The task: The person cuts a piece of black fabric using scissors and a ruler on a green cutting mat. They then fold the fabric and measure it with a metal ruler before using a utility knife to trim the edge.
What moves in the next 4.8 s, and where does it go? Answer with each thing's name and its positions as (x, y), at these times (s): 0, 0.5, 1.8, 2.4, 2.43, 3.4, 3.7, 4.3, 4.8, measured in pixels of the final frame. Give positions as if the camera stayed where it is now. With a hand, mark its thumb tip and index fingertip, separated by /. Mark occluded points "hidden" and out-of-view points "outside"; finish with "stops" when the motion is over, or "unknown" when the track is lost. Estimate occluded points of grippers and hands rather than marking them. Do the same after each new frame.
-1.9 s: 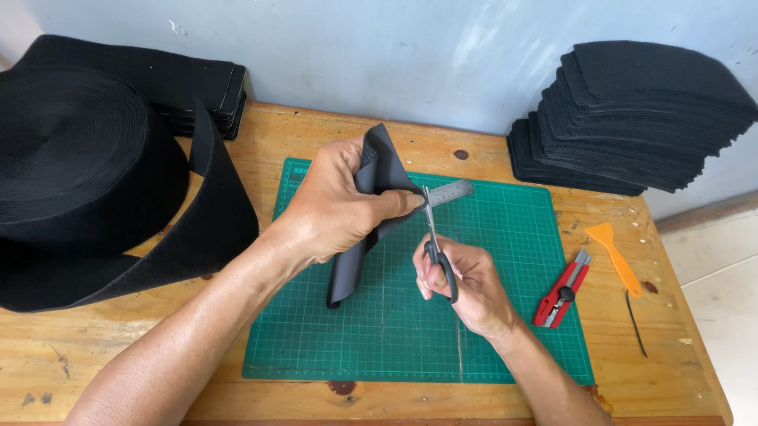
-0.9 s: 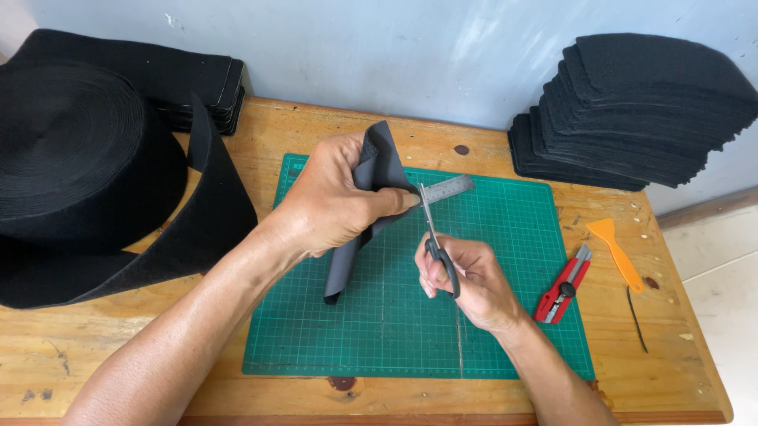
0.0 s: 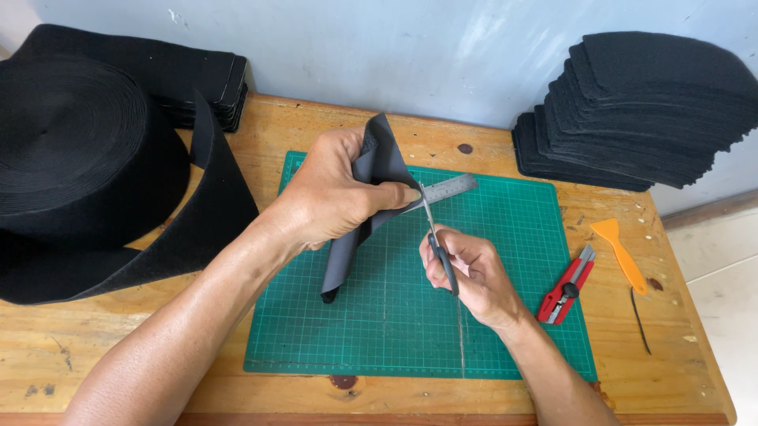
black-handled scissors: (435, 238) (437, 233) (448, 228) (442, 232) (442, 232) (441, 234) (441, 233) (459, 222) (462, 218)
left hand: (407, 197)/(396, 186) (409, 183)/(397, 173) (423, 178)/(410, 164) (417, 185)/(407, 170) (417, 185)/(407, 170) (415, 185)/(408, 170) (417, 186)/(408, 171) (414, 177)/(403, 164) (419, 172)/(406, 162)
right hand: (423, 264)/(434, 284) (423, 254)/(438, 281) (442, 250)/(441, 267) (433, 255)/(436, 272) (432, 255)/(436, 272) (432, 255)/(436, 277) (431, 254)/(437, 277) (446, 240)/(449, 263) (444, 234)/(442, 252)

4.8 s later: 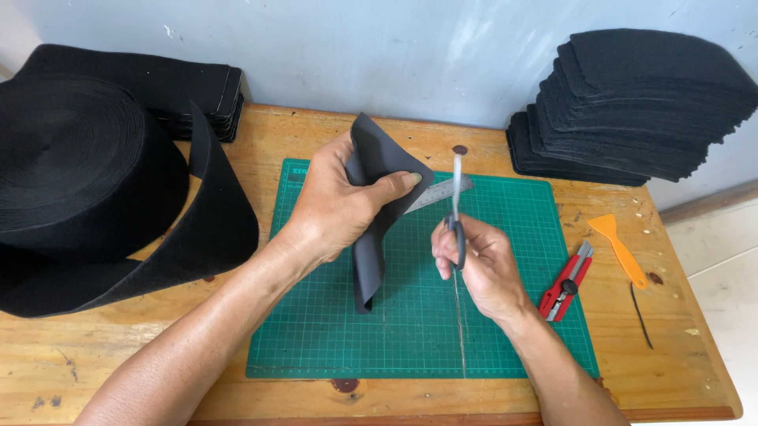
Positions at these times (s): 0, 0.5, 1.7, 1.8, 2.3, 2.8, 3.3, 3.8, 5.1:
small black fabric piece: (377, 167) (399, 244) (398, 252) (394, 255) (392, 268) (407, 260) (388, 216) (399, 221) (410, 242)
black-handled scissors: (456, 218) (506, 228) (477, 204) (472, 205) (483, 202) (473, 204) (450, 226) (445, 230) (443, 230)
left hand: (411, 174)/(398, 164) (426, 189)/(412, 183) (432, 204)/(428, 201) (430, 204)/(426, 201) (437, 237)/(427, 211) (439, 223)/(445, 217) (411, 175)/(419, 171) (416, 181)/(425, 183) (433, 189)/(435, 202)
right hand: (439, 234)/(438, 252) (465, 260)/(469, 221) (451, 225)/(482, 202) (445, 232)/(475, 206) (452, 226)/(484, 203) (445, 227)/(470, 213) (437, 250)/(444, 265) (429, 249)/(439, 267) (429, 249)/(430, 273)

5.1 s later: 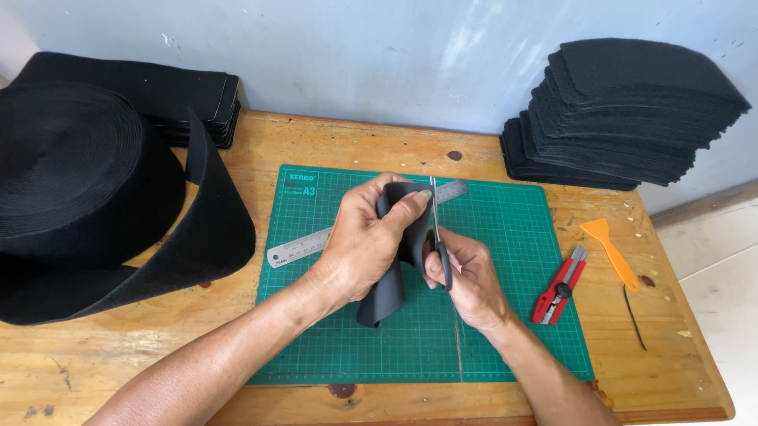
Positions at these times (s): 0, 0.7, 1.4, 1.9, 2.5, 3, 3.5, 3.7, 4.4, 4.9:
small black fabric piece: (405, 246) (406, 248) (406, 248) (403, 249) (400, 249) (394, 246) (383, 245) (381, 245) (367, 245) (361, 239)
left hand: (427, 194)/(430, 207) (429, 197)/(436, 210) (432, 201)/(440, 212) (427, 199)/(435, 200) (421, 198)/(430, 202) (419, 198)/(428, 199) (413, 198)/(422, 201) (413, 201)/(421, 205) (405, 202)/(414, 209) (399, 200)/(409, 209)
right hand: (424, 253)/(425, 277) (420, 250)/(421, 276) (421, 251)/(422, 280) (424, 256)/(424, 281) (426, 258)/(425, 280) (425, 261)/(425, 279) (425, 262)/(426, 279) (424, 262)/(423, 278) (424, 269)/(427, 284) (423, 269)/(429, 286)

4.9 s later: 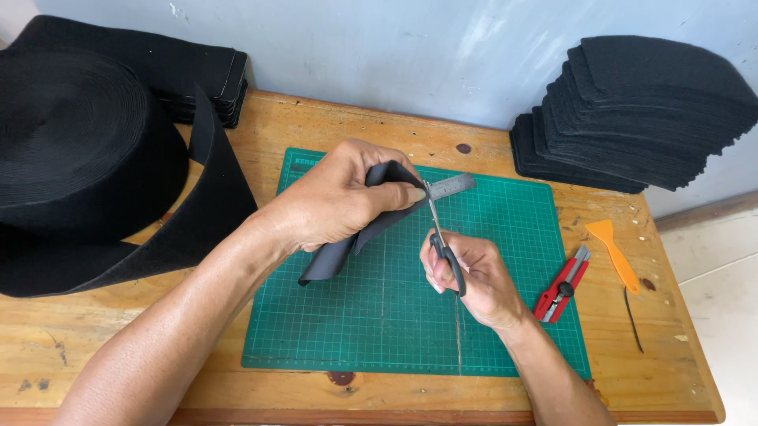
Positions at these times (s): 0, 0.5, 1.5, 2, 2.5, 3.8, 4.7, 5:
small black fabric piece: (372, 228) (369, 226) (413, 224) (410, 221) (407, 225) (410, 229) (408, 231) (404, 234)
black-handled scissors: (439, 238) (441, 235) (465, 218) (447, 229) (445, 230) (452, 229) stops
left hand: (414, 191)/(423, 201) (409, 188)/(416, 198) (432, 178)/(435, 173) (430, 173)/(429, 162) (431, 179)/(426, 170) (435, 180)/(430, 175) (433, 186)/(433, 175) (433, 186)/(435, 175)
right hand: (432, 263)/(436, 280) (429, 258)/(437, 278) (447, 238)/(445, 261) (427, 251)/(430, 265) (425, 251)/(430, 267) (433, 243)/(438, 270) stops

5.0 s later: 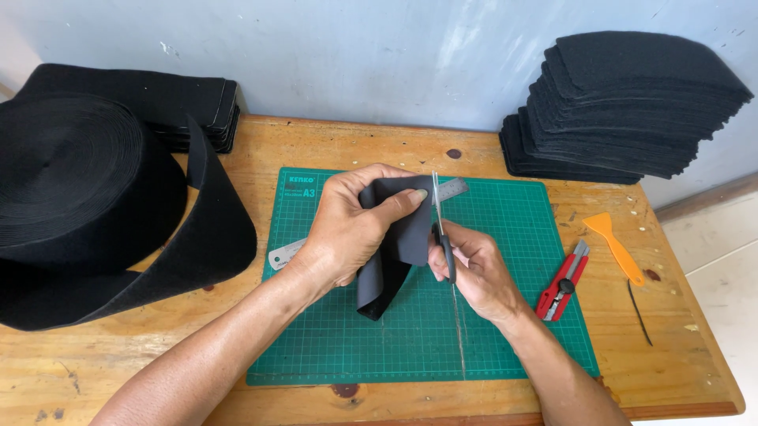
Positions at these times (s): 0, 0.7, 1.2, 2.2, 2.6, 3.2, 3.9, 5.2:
small black fabric piece: (394, 241) (390, 238) (386, 237) (362, 237) (354, 237) (347, 238) (348, 237) (363, 234)
black-handled scissors: (442, 231) (437, 230) (441, 231) (432, 236) (430, 241) (429, 242) (428, 241) (430, 235)
left hand: (419, 193)/(420, 183) (418, 192)/(424, 182) (410, 193)/(420, 184) (402, 196)/(412, 191) (399, 199)/(406, 201) (392, 205)/(402, 204) (391, 203)/(400, 205) (397, 189)/(408, 188)
right hand: (425, 247)/(431, 272) (424, 250)/(426, 273) (430, 249)/(434, 275) (423, 260)/(433, 282) (420, 265)/(433, 285) (419, 269)/(434, 287) (416, 266)/(434, 287) (418, 258)/(430, 282)

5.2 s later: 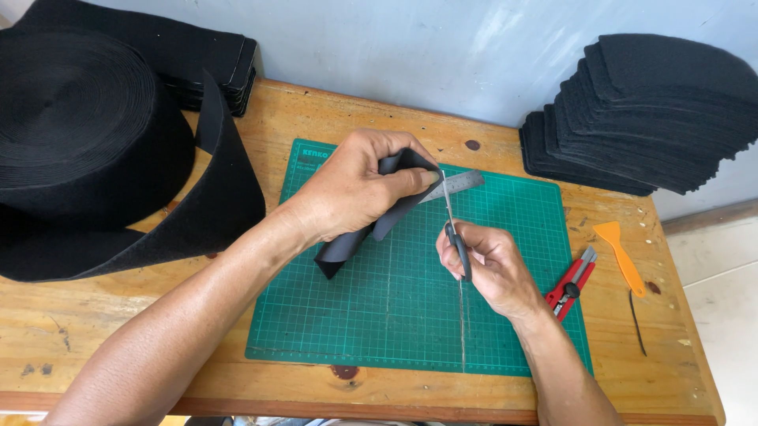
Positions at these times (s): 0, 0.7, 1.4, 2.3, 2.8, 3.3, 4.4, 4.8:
small black fabric piece: (387, 218) (389, 219) (381, 224) (352, 230) (348, 233) (348, 237) (352, 245) (352, 245)
black-handled scissors: (452, 226) (455, 225) (454, 227) (445, 242) (442, 243) stops
left hand: (429, 174)/(440, 175) (429, 177)/(438, 180) (428, 182)/(439, 183) (413, 208)/(418, 209) (410, 219)/(416, 217) (410, 222)/(412, 222) (418, 233)/(417, 231) (415, 231)/(417, 230)
right hand: (439, 248)/(447, 274) (444, 247)/(447, 273) (444, 249)/(452, 275) (427, 272)/(450, 284) stops

